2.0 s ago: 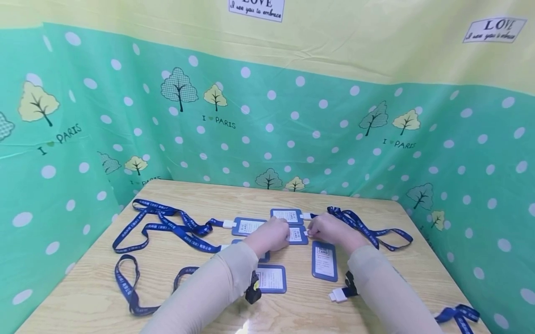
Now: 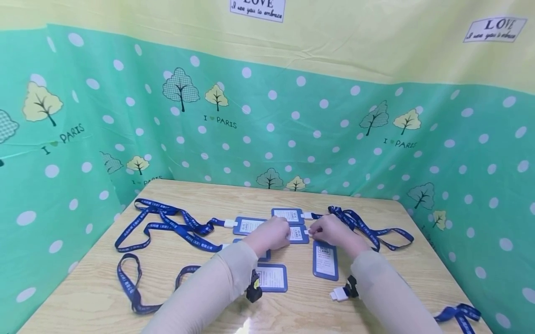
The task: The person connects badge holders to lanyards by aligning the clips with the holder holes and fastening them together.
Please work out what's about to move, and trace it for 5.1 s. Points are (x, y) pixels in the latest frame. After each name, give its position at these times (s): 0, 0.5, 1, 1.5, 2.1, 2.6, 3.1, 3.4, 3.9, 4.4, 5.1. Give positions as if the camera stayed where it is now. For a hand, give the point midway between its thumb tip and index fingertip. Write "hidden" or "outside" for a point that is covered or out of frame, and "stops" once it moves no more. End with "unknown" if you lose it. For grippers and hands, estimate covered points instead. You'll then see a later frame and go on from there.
blue lanyard with white clip: (372, 238) (372, 238) (359, 240) stops
blue lanyard with white clip: (349, 291) (349, 291) (349, 291) (349, 291) (349, 291) (349, 291) (349, 291) (349, 291) (396, 317) stops
left hand: (285, 244) (286, 242) (289, 221) (291, 213) (297, 229) (300, 242) (298, 254) (296, 261) (296, 272) (295, 278) (301, 277)
right hand: (308, 237) (310, 232) (321, 216) (331, 211) (333, 232) (328, 253) (330, 273) (334, 291) (336, 303) (334, 304) (340, 294)

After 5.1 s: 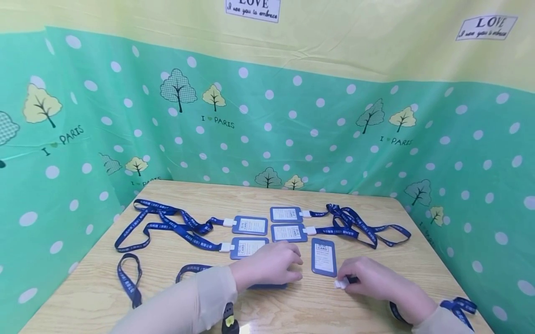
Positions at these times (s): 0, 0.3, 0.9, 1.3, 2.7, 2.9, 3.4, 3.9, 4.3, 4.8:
blue lanyard with white clip: (395, 309) (396, 305) (398, 301) (398, 297) stops
left hand: (300, 273) (301, 269) (304, 253) (311, 249) (316, 267) (315, 268) (309, 268) (305, 266) (311, 266) (316, 268)
right hand: (338, 290) (342, 286) (344, 276) (344, 270) (343, 264) stops

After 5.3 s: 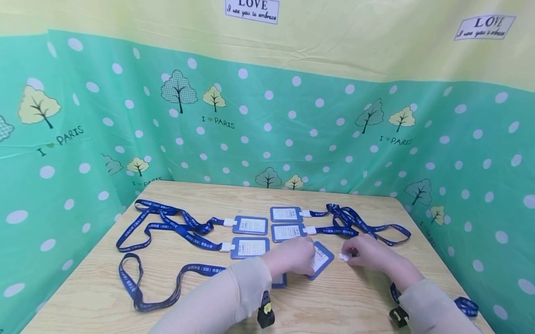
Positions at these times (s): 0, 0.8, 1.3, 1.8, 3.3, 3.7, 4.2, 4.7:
blue lanyard with white clip: (395, 291) (395, 291) (395, 291) (395, 291) (395, 288) (461, 307) (456, 307) (451, 306)
right hand: (343, 263) (343, 263) (342, 263) (345, 264) (342, 264) (336, 265) (331, 265) (327, 265)

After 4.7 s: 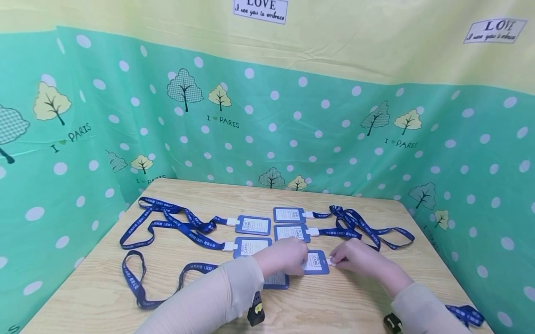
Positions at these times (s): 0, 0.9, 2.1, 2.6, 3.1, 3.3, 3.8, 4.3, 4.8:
blue lanyard with white clip: (456, 312) (454, 311) (450, 308) (449, 306) (449, 307) (449, 307) (447, 306) (444, 305) (437, 302)

